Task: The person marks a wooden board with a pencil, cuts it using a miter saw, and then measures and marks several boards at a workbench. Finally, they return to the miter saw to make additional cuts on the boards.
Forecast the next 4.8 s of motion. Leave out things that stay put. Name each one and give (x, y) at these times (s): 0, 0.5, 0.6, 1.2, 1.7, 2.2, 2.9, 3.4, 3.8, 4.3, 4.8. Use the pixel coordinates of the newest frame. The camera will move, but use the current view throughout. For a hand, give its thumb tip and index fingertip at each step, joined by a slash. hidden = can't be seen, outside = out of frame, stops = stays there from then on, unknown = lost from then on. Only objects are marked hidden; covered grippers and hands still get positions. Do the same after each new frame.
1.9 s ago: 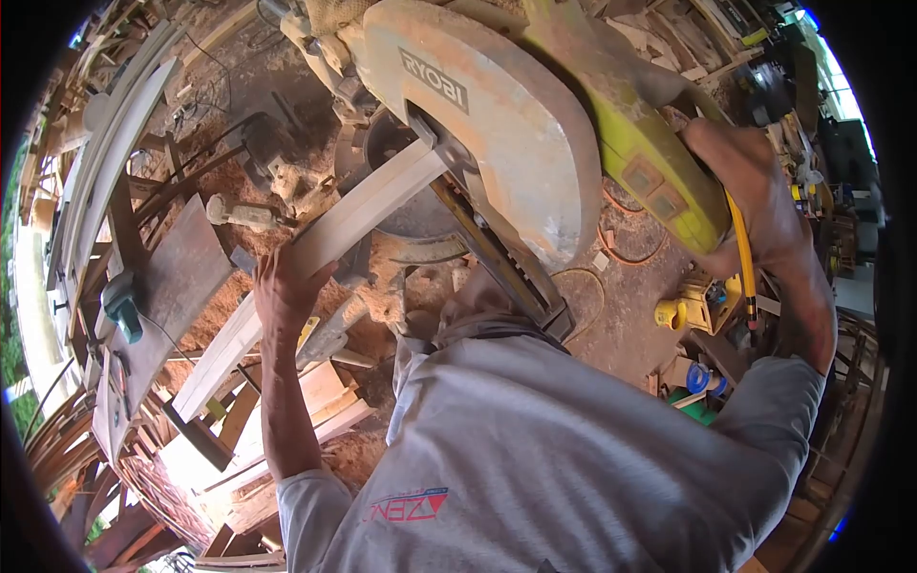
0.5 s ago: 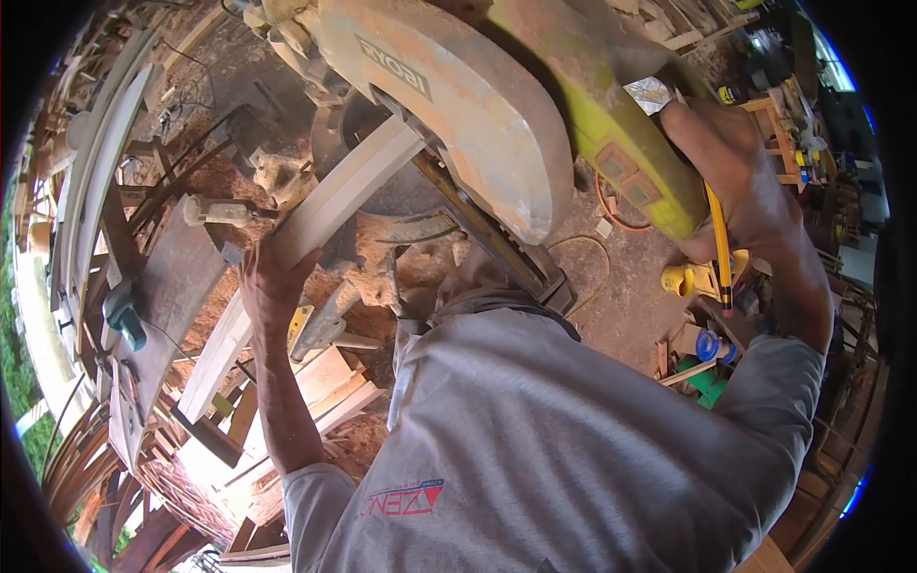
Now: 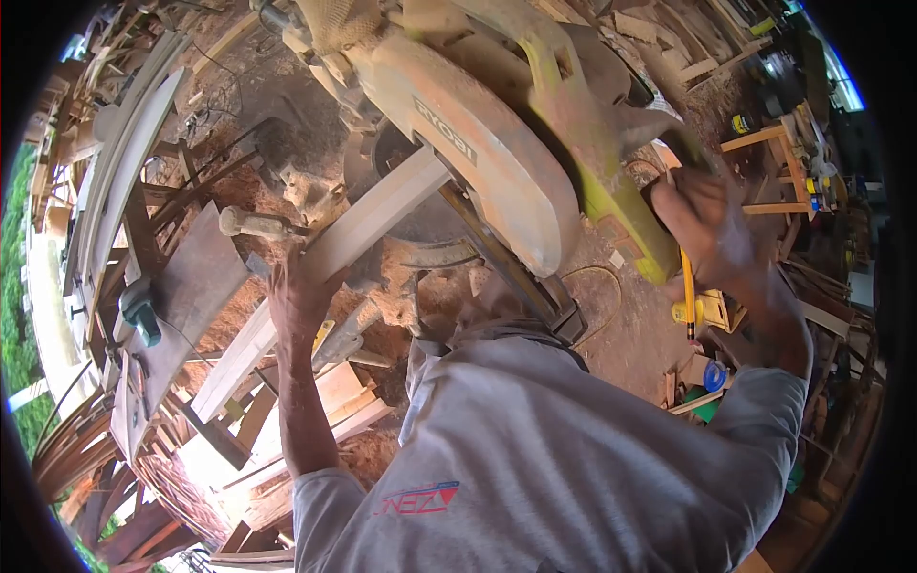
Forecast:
Ryobi miter saw head: (523, 143) (511, 138) (507, 135) (483, 128) (481, 108) outside outside outside outside outside outside
pair of long pale wooden boards: (308, 268) (304, 276) (303, 273) (307, 274) (289, 294) (289, 289) (296, 289) (293, 296) (295, 287) stops
yellow pencil: (688, 286) (662, 276) (659, 278) (618, 246) (627, 276) hidden hidden hidden hidden (750, 41) (739, 38)
left hand: (339, 271)/(301, 239) (340, 270)/(300, 240) (340, 271)/(301, 241) (345, 272)/(301, 239) (339, 272)/(295, 240) (342, 271)/(295, 237) (343, 271)/(300, 239) (344, 271)/(304, 241) (346, 273)/(303, 239) (612, 201)/(525, 255) (575, 144)/(521, 205)
right hand: (643, 284)/(660, 196) (635, 265)/(648, 211) (633, 256)/(644, 212) (601, 204)/(603, 181) (624, 254)/(633, 179) unknown

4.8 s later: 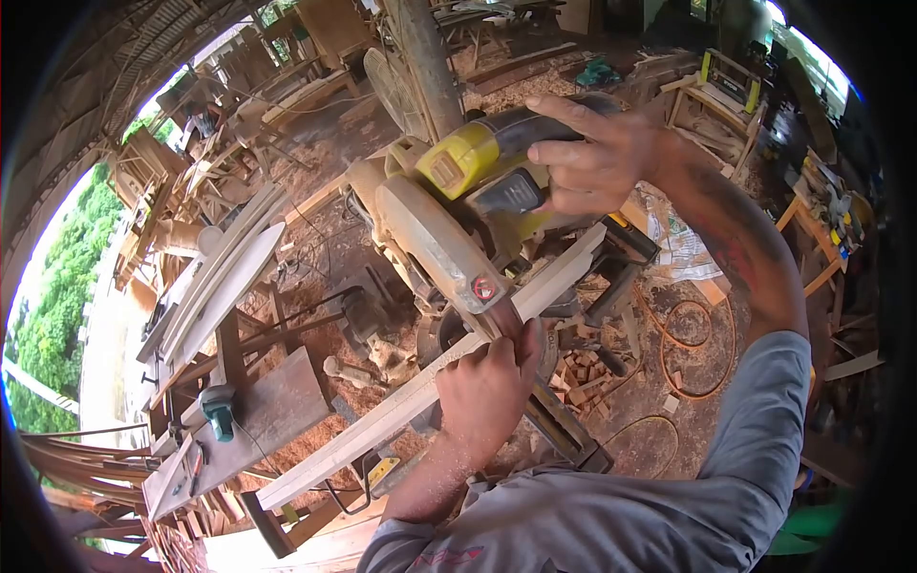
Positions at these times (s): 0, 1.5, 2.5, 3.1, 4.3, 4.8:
pair of long pale wooden boards: (380, 418) (380, 418) (344, 445) (307, 496) (275, 532) (438, 541)
short pale wooden offcuts: (559, 275) (559, 275) (588, 414) (439, 510) (247, 427) (256, 476)
left hand: (532, 327)/(506, 364) (534, 441)/(529, 416) (357, 477)/(315, 442) (293, 528)/(284, 509) outside outside/(396, 563)
right hand: (544, 200)/(577, 175) (585, 359)/(580, 353) (626, 425)/(630, 406) (489, 545)/(498, 520) (244, 423)/(263, 417) (549, 504)/(499, 446)

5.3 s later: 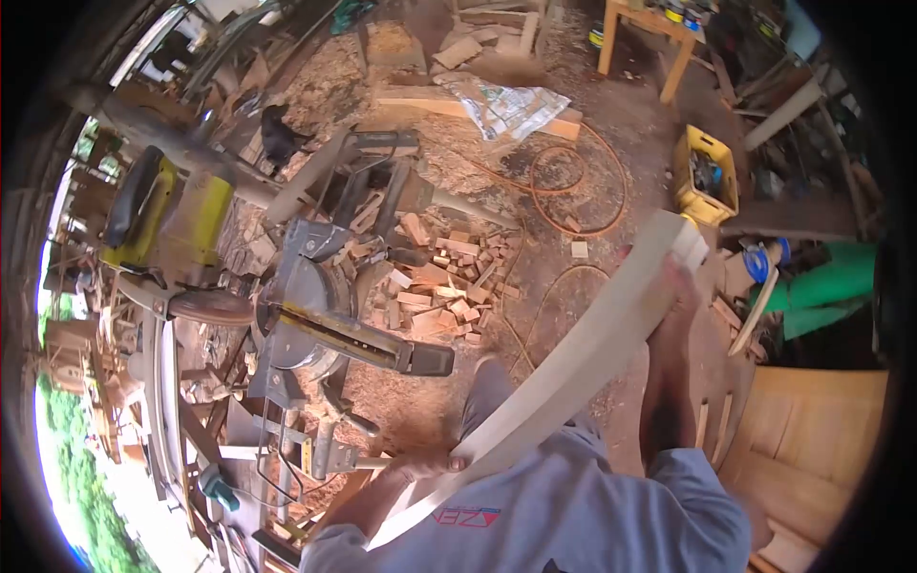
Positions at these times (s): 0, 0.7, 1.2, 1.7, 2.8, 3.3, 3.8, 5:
pair of long pale wooden boards: (552, 394) (566, 82) (484, 17) (400, 3) (298, 22) (280, 30) (272, 27) (310, 5)
left hand: (459, 461)/(474, 455) (557, 215)/(551, 209) (505, 96)/(494, 109) (439, 45)/(438, 58) (347, 31)/(341, 53) (321, 45)/(319, 61) (279, 73)/(281, 86) (314, 42)/(318, 47)
right hand: (674, 249)/(645, 236) (635, 35)/(627, 43) outside/(515, 8) (422, 37)/(421, 46) (319, 32)/(322, 39) (303, 38)/(306, 44) (303, 30)/(306, 34) (320, 24)/(325, 29)

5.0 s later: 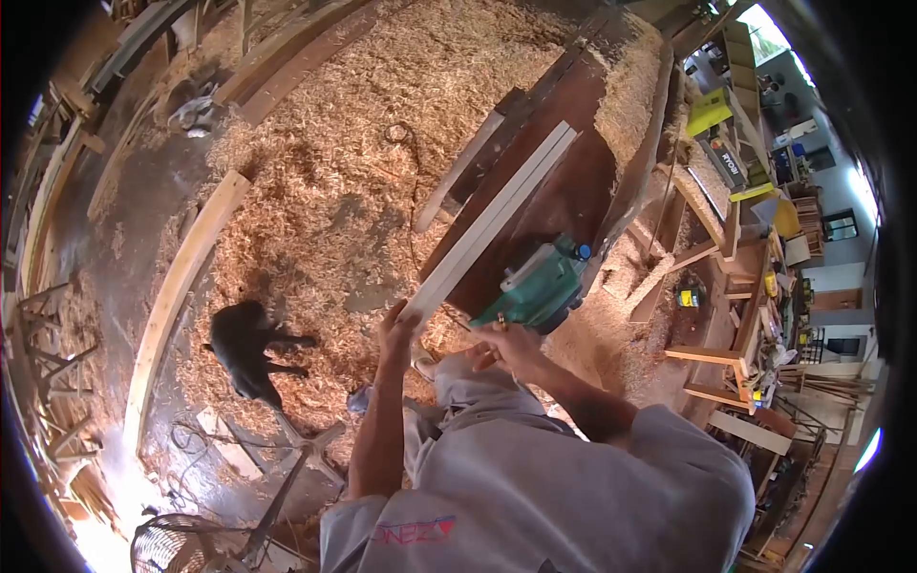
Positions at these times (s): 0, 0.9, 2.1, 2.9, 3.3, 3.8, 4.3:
yellow pencil: (494, 327) hidden hidden hidden (134, 510) hidden hidden
left hand: (414, 308)/(408, 298) (391, 482)/(397, 477) (340, 514)/(342, 505) (294, 503)/(300, 500) (260, 472)/(266, 471) (212, 421)/(219, 420) (163, 478)/(168, 477)
right hand: (477, 325)/(475, 335) (349, 411)/(356, 400) (286, 437)/(298, 420) (161, 469)/(162, 454) (135, 514)/(135, 508) (124, 318)/(124, 309) (109, 406)/(106, 401)

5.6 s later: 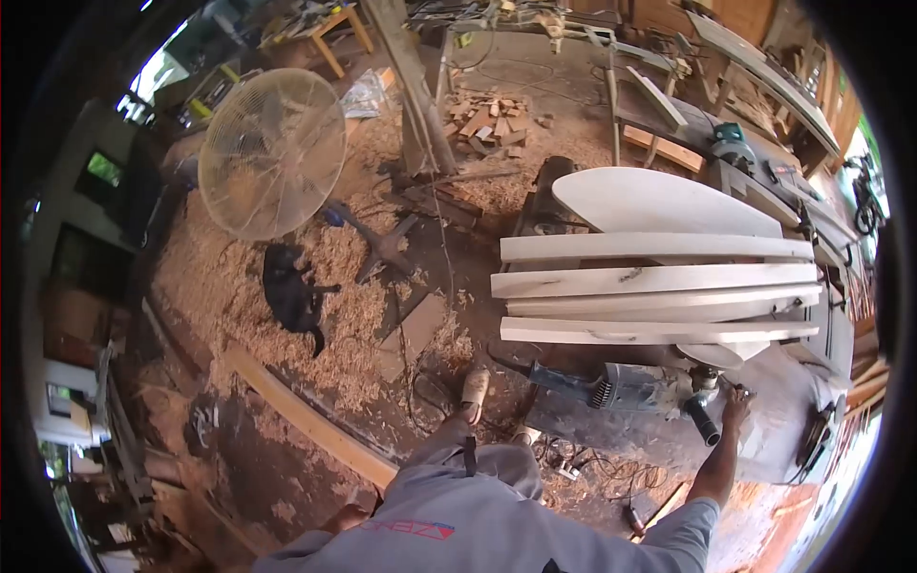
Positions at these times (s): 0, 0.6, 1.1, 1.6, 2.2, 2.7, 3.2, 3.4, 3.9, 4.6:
yellow pencil: hidden hidden hidden hidden (187, 203) (215, 143) (254, 106) (267, 95) (295, 74) hidden
black and orange tape measure: (739, 393) (590, 411) (390, 400) (219, 297) (198, 190) (231, 148) (246, 132) (260, 114) (289, 66) (305, 69)
dusty wooden frame with curved panel: (424, 95) (424, 95) (424, 95) (424, 95) (424, 95) (424, 95) (424, 95) (424, 95) (424, 95) (440, 86)
left hand: (366, 509)/(366, 508) (374, 523)/(378, 526) (311, 408)/(319, 401) (218, 297)/(232, 293) (194, 184)/(203, 193) (226, 143)/(237, 151) (245, 132)/(250, 138) (258, 113)/(261, 117) (297, 46)/(298, 49) (416, 24)/(428, 17)
right hand: (731, 384)/(752, 387) (664, 462)/(671, 464) (376, 380)/(390, 395) (211, 289)/(220, 293) (176, 211)/(183, 210) (212, 148)/(227, 138) (239, 132)/(255, 122) (255, 114)/(266, 112) (290, 72)/(295, 78) (313, 67)/(315, 68)

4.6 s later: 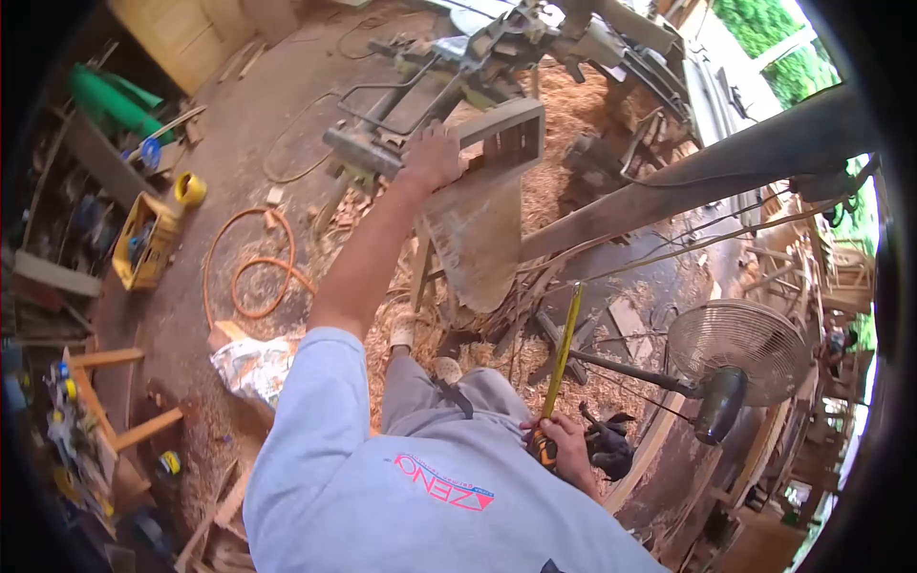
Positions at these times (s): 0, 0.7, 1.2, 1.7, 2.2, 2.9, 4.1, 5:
yellow pencil: hidden hidden (569, 438) (587, 471) (582, 464) (560, 451) hidden (619, 225)
black and orange tape measure: (545, 446) (544, 453) (570, 452) (572, 468) (570, 464) (561, 445) (773, 226) (609, 199)
dusty wooden frame with curved panel: (480, 208) (507, 224) (588, 295) (605, 318) (589, 283) (581, 271) stops
left hand: (465, 153)/(451, 122) (499, 218)/(486, 182) (584, 324)/(586, 271) (603, 358)/(628, 314) (598, 294)/(612, 262) (598, 303)/(589, 288) (490, 247)/(520, 249) (529, 250)/(539, 240)
right hand: (546, 422)/(532, 421) (554, 423)/(541, 424) (583, 425)/(573, 424) (593, 443)/(583, 440) (591, 436)/(579, 434) (570, 417)/(558, 420) (781, 232)/(789, 231) (588, 215)/(601, 200)

